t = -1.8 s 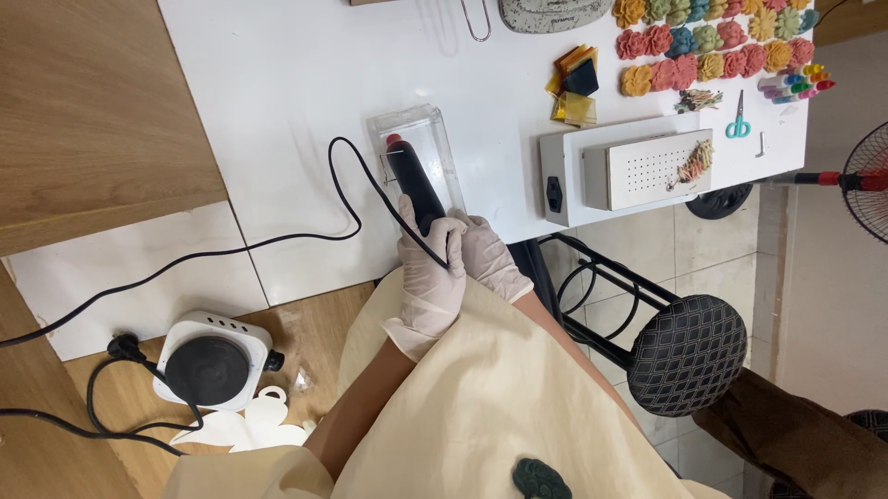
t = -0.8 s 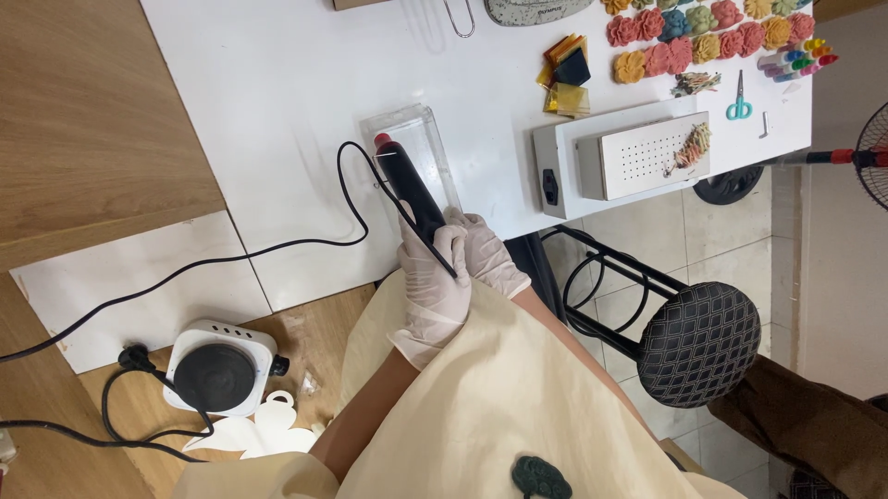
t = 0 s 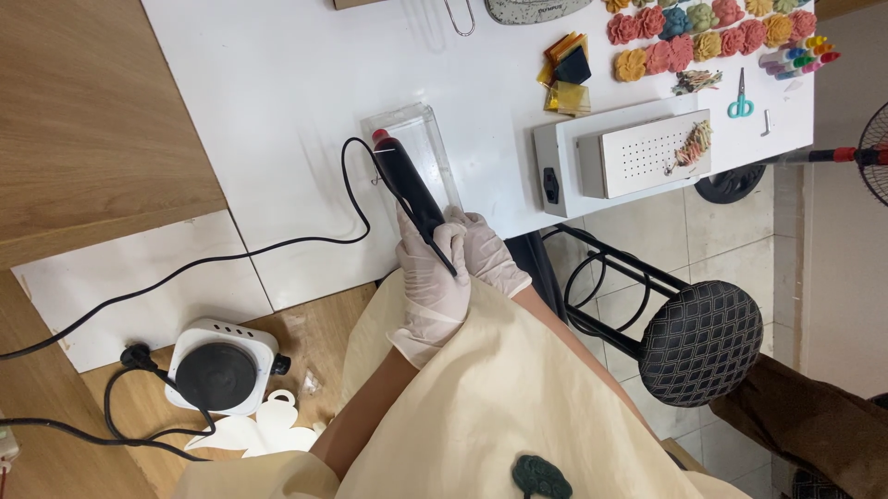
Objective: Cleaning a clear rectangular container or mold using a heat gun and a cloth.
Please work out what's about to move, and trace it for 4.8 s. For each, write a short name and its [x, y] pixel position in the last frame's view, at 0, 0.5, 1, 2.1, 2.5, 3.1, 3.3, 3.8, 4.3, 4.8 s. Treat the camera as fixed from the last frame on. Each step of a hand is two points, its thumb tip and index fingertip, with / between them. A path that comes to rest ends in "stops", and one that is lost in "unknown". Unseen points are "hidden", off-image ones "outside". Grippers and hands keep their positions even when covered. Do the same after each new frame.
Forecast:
black heat gun with red nozzle: [408, 184] [412, 185] [424, 182] [427, 174] [443, 174] [429, 173] [443, 172] [428, 177] [443, 173] [424, 175]
left hand: [459, 237]/[428, 214] [457, 237]/[409, 199] [466, 236]/[466, 232] [466, 224]/[470, 218] [472, 220]/[477, 220] [460, 221]/[462, 219] [472, 221]/[476, 216] [460, 225]/[465, 220] [467, 221]/[471, 219] [411, 212]/[420, 211]
right hand: [446, 233]/[446, 227] [452, 212]/[450, 215] [451, 237]/[445, 224] [450, 238]/[446, 222] [450, 244]/[448, 228] [450, 233]/[446, 211] [452, 234]/[448, 225] [452, 236]/[450, 214] [453, 236]/[451, 221] [459, 241]/[456, 225]

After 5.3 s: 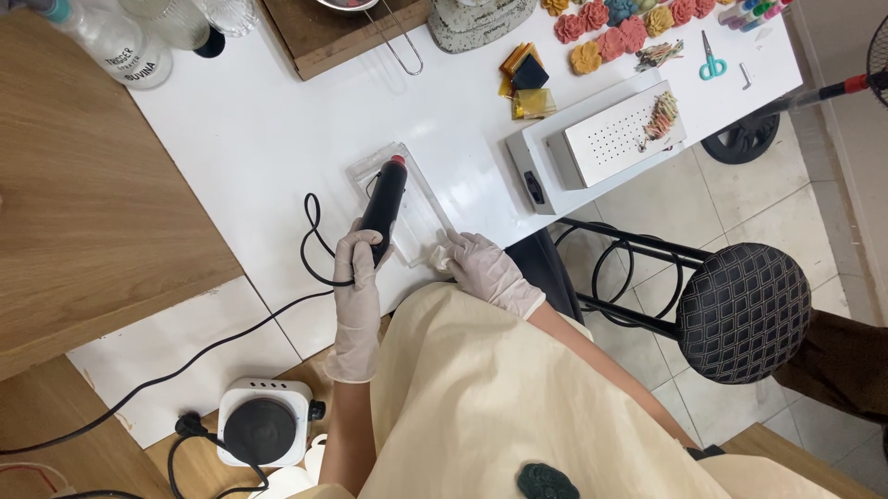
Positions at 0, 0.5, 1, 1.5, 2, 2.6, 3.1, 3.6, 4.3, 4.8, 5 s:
black heat gun with red nozzle: [383, 207] [383, 209] [384, 209] [382, 210] [382, 207] [383, 206] [387, 227] [394, 236] [385, 237] [391, 242] [394, 239]
crumpled white cloth: [438, 256] [439, 258] [440, 257] [440, 257] [441, 256] [440, 256] [439, 255] [441, 255] [448, 251] [479, 227] [477, 229]
right hand: [453, 266]/[446, 248] [452, 266]/[449, 251] [452, 266]/[449, 255] [453, 266]/[450, 257] [453, 265]/[449, 254] [452, 265]/[449, 254] [452, 264]/[447, 250] [453, 264]/[448, 248] [460, 251]/[458, 239] [490, 220]/[489, 215] [488, 222]/[486, 217]

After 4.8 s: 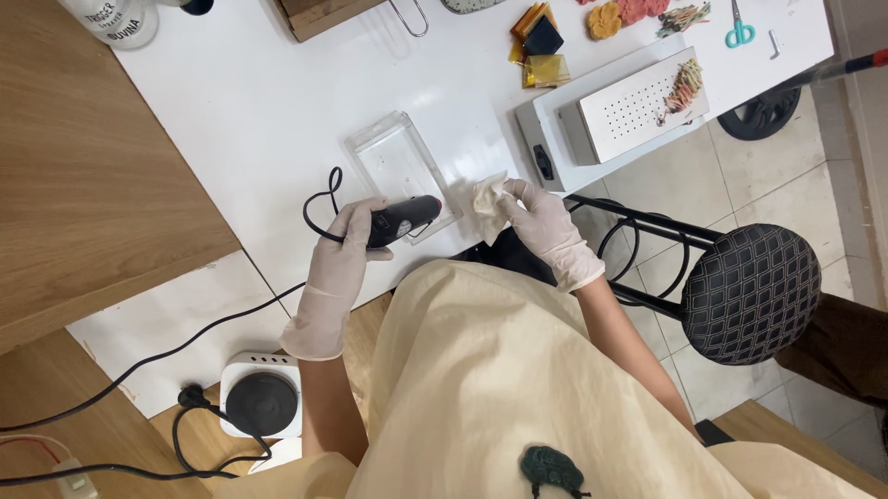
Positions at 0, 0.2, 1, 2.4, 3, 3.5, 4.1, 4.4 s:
black heat gun with red nozzle: [397, 220] [400, 218] [401, 216] [410, 212] [413, 210] [406, 216] [400, 224] [387, 196]
left hand: [364, 209]/[384, 205] [364, 206]/[386, 202] [368, 199]/[389, 198] [386, 193]/[408, 191] [390, 191]/[412, 190] [384, 195]/[402, 196] [382, 201]/[399, 204] [368, 183]/[383, 180]
right hand: [500, 198]/[500, 193] [498, 200]/[496, 195] [504, 201]/[501, 198] [519, 194]/[495, 187] stops

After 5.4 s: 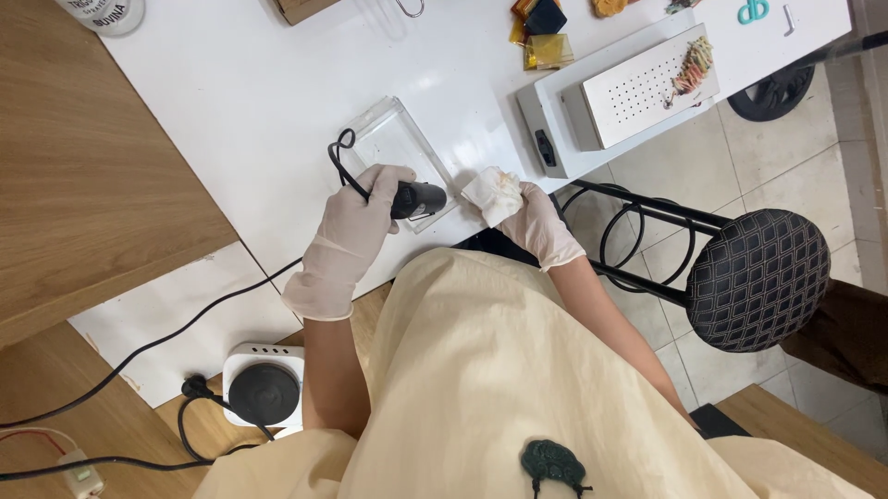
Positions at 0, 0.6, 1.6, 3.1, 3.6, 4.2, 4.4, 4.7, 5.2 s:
black heat gun with red nozzle: [408, 198] [379, 197] [234, 174] [233, 161] stops
clear rectangular container: [401, 161] [401, 161] [401, 161] [377, 178] [384, 189] [415, 154] [413, 154] [409, 163] [414, 162]
crumpled white cloth: [493, 194] [490, 195] [477, 194] [354, 124] [364, 135] [378, 130] [370, 136] [366, 146] [379, 134]
left hand: [390, 172]/[409, 180] [363, 211]/[360, 196] [207, 217]/[212, 205] [320, 121]/[323, 114] [335, 127]/[343, 121] [344, 129]/[348, 121] [344, 128]/[347, 123] [346, 132]/[349, 127] [351, 134]/[355, 131]
right hand: [515, 183]/[494, 171] [507, 183]/[482, 172] [502, 173]/[484, 170] [355, 165]/[337, 146] [356, 174]/[347, 153] [392, 145]/[383, 118] [378, 152]/[364, 131] [379, 164]/[354, 147] [392, 150]/[381, 122]

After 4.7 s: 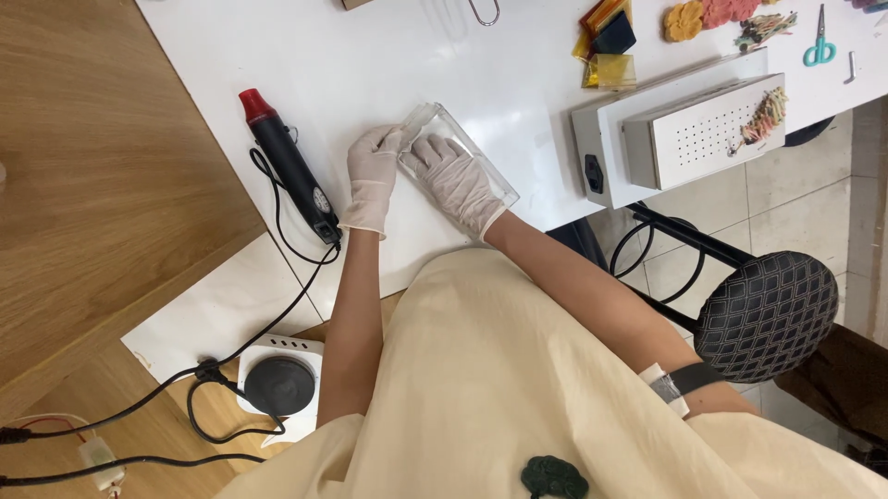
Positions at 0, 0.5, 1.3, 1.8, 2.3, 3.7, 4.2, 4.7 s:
clear rectangular container: [454, 168] [458, 166] [460, 162] [466, 154] [472, 150] [459, 141] [460, 140] [445, 137]
crumpled white cloth: [418, 152] [430, 138] [483, 145] [462, 150] [461, 169] [471, 132] [487, 117] [445, 127]
left hand: [397, 133]/[400, 126] [403, 137]/[406, 132] [405, 168]/[399, 170] [408, 178]/[409, 182] [422, 190]/[423, 188] [446, 196]/[428, 192] [445, 193]/[434, 192] [435, 196]/[424, 193]
right hand: [429, 172]/[406, 152] [442, 156]/[434, 125] [435, 181]/[477, 135] [427, 193]/[456, 157] [417, 183]/[451, 181] [482, 136]/[472, 125] [503, 125]/[488, 101] [440, 170]/[433, 135]

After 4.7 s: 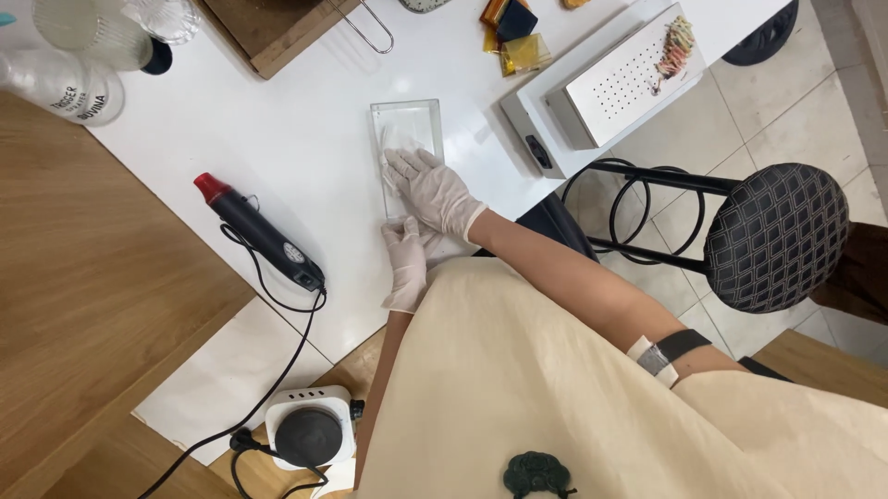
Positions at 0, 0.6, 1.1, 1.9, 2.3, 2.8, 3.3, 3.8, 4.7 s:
crumpled white cloth: [398, 155] [389, 134] [394, 152] [380, 134] [395, 141] [400, 146] [392, 140] [402, 159] [424, 154]
left hand: [412, 220]/[404, 220] [414, 228]/[370, 212] [413, 219]/[379, 199] [420, 221]/[386, 205] [422, 222]/[390, 204] [424, 223]/[391, 206] [422, 225]/[392, 207] [425, 219]/[396, 205] [433, 214]/[407, 194]
right hand: [404, 195]/[390, 165] [396, 158]/[386, 123] [397, 173]/[386, 142] [384, 154]/[373, 136] [393, 176]/[391, 136] [389, 189]/[396, 154] [367, 188]/[379, 148] [369, 204]/[387, 160] [384, 187]/[428, 148]

